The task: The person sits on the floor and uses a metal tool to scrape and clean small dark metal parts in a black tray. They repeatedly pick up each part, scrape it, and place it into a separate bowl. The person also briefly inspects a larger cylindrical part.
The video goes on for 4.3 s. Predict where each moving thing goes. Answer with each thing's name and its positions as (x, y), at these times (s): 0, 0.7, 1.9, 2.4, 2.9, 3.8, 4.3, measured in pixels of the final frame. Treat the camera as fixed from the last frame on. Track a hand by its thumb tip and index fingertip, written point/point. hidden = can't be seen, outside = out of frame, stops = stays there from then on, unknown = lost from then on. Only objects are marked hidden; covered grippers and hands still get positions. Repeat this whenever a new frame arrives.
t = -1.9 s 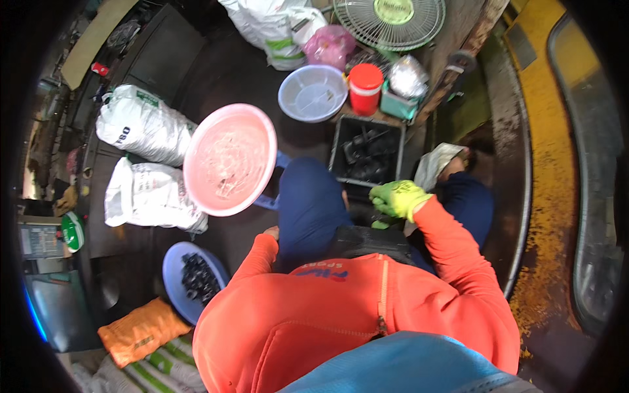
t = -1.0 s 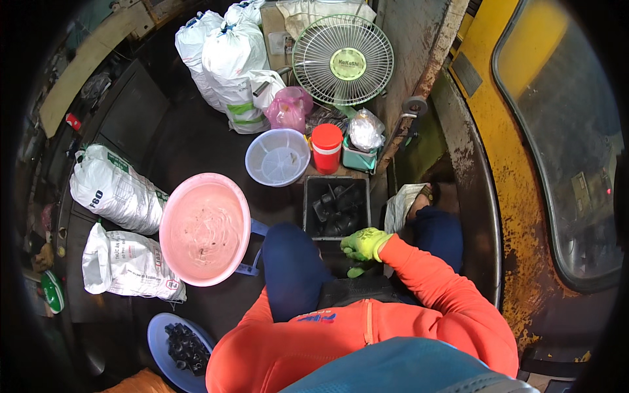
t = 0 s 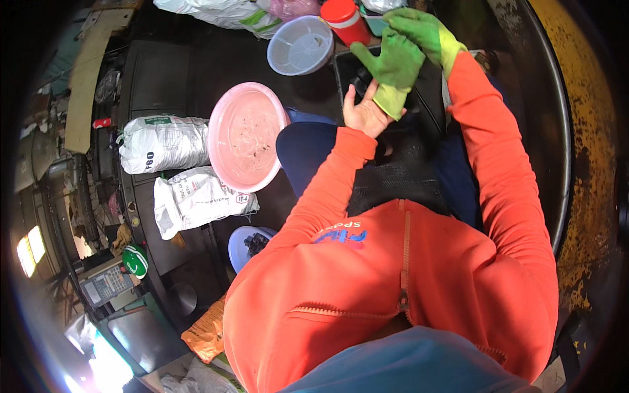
left hand: (347, 84)/(382, 74) (374, 75)/(375, 72) (343, 47)/(349, 43) (382, 76)/(386, 72) (375, 54)/(386, 52) (350, 44)/(364, 37) (325, 38)/(343, 20)
right hand: (391, 18)/(382, 20) (376, 82)/(386, 73) (359, 82)/(359, 80) (371, 49)/(367, 54) (357, 62)/(360, 64) (370, 41)/(375, 42) (381, 36)/(387, 23)

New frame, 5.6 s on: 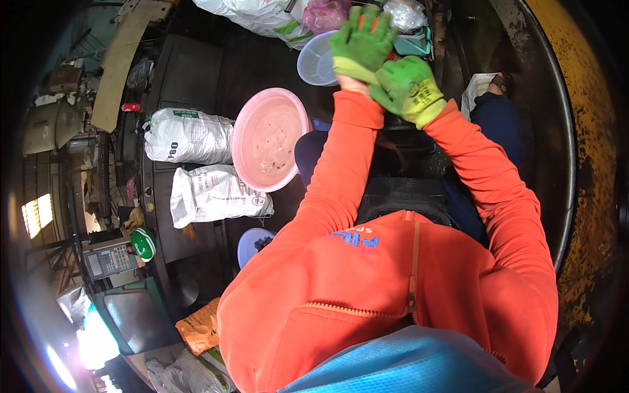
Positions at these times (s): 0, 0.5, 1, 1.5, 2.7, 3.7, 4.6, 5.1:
left hand: (348, 27)/(363, 9) (396, 69)/(395, 53) (394, 73)/(397, 61) (351, 43)/(350, 24) (241, 23)/outside (356, 40)/(351, 20) (364, 83)/(371, 75) (327, 102)/(344, 93)
right hand: (374, 88)/(383, 82) (383, 75)/(384, 61) (375, 86)/(377, 86) (377, 87)/(375, 70) (375, 70)/(369, 52) (374, 98)/(369, 86) (378, 115)/(378, 110) outside/(440, 2)

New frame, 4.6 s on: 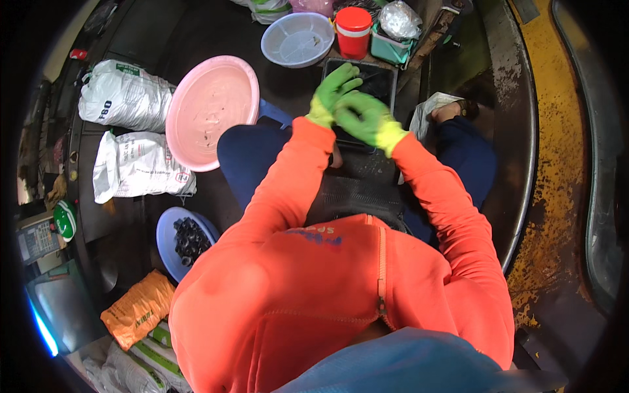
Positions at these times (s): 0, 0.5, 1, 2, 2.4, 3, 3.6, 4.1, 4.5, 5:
L-shaped metal rod tool: hidden hidden (343, 101) (385, 86) (361, 93) (343, 111) (351, 118) (351, 127) (350, 116) (353, 115)
black square-flanged part: hidden hidden hidden (355, 98) (326, 108) (336, 114) stops
left hand: (338, 75)/(346, 69) (291, 84)/(310, 79) (332, 98)/(343, 92) (356, 113)/(343, 95) (332, 118)/(324, 98) (341, 120)/(334, 100) (342, 123)/(333, 101) stops
right hand: (348, 111)/(348, 106) (428, 17)/(440, 24) (348, 106)/(346, 115) (371, 101)/(370, 103) (365, 113)/(360, 117) (355, 132)/(358, 134) (359, 132)/(365, 136) stops

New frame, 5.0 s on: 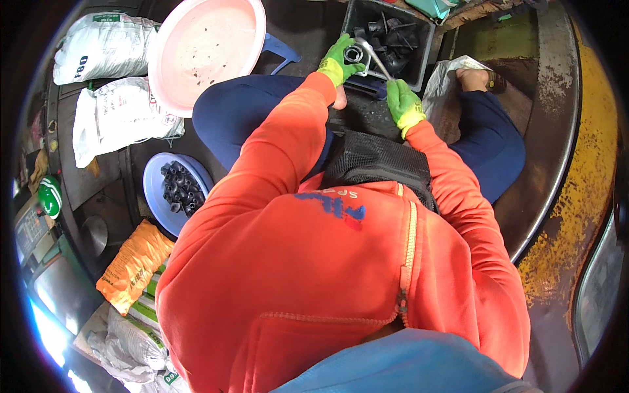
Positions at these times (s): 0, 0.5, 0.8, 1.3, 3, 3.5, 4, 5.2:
L-shaped metal rod tool: (378, 62) (371, 72) (401, 42) (407, 34) (357, 61) (327, 39) (364, 5) outside
black square-flanged part: (356, 56) (355, 56) (342, 17) outside stops
left hand: (359, 69)/(350, 40) (359, 68)/(348, 39) (354, 28)/(337, 9) (337, 3)/outside (348, 24)/(358, 26) (307, 16)/(312, 11) outside outside
right hand: (387, 86)/(389, 90) (383, 85)/(388, 92) (410, 68)/(406, 77) (413, 64)/(407, 76) unknown

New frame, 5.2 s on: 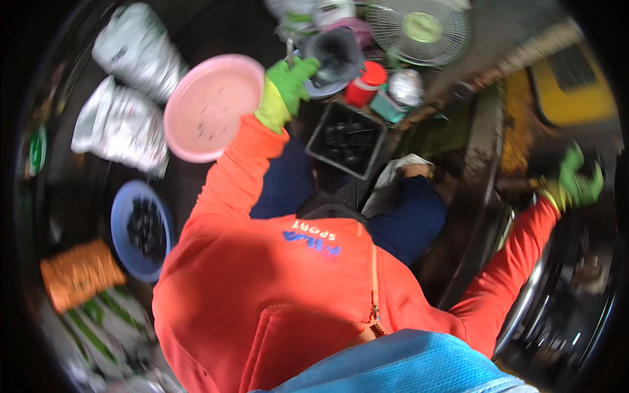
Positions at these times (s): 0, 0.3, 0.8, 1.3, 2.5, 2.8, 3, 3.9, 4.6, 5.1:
L-shaped metal rod tool: (290, 53) (198, 116) (236, 64) (329, 163) (313, 164) (311, 163) (308, 169) (307, 167) (306, 166) (309, 133)
yellow sliding machine door with window: (570, 103) (567, 106) (566, 127) (567, 176) (587, 227) stops
black square-flanged part with stem: (331, 56) (209, 126) (214, 125) stops
left hand: (313, 80)/(314, 69) (204, 121)/(202, 125) (250, 70)/(252, 63) (335, 139)/(337, 139) (322, 145)/(322, 148) (318, 143)/(318, 146) (321, 148)/(320, 152) (318, 146)/(317, 150) (317, 145)/(317, 150) (319, 146)/(326, 142)
right hand: (571, 144)/(580, 147) (562, 142)/(556, 137) (565, 187)/(563, 175) (545, 230)/(560, 240) (530, 298)/(537, 295) (527, 297)/(535, 294) (525, 296)/(533, 293) (526, 297)/(532, 295) (526, 297)/(533, 295) (532, 298)/(540, 295)

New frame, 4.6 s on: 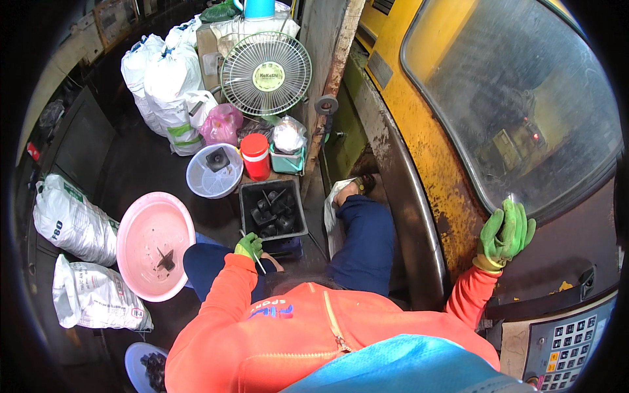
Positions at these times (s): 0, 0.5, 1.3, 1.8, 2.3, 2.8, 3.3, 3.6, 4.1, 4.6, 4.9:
L-shaped metal rod tool: (255, 254) (238, 227) (325, 176) (307, 186) (272, 228) (264, 220) (269, 230) (271, 221) (272, 225) (271, 226) (274, 232)
black square-flanged part: hidden hidden (265, 214) (264, 203) (255, 233) stops
left hand: (252, 233)/(255, 236) (251, 232)/(255, 226) (259, 212)/(257, 211) (267, 201)/(263, 195) (255, 251)/(257, 249) (265, 238)/(255, 221) stops
right hand: (504, 210)/(508, 202) (509, 206)/(513, 196) (324, 195)/(317, 196) (310, 204)/(304, 206) (283, 238)/(285, 243) (281, 235)/(283, 235) (283, 241)/(287, 241) stops

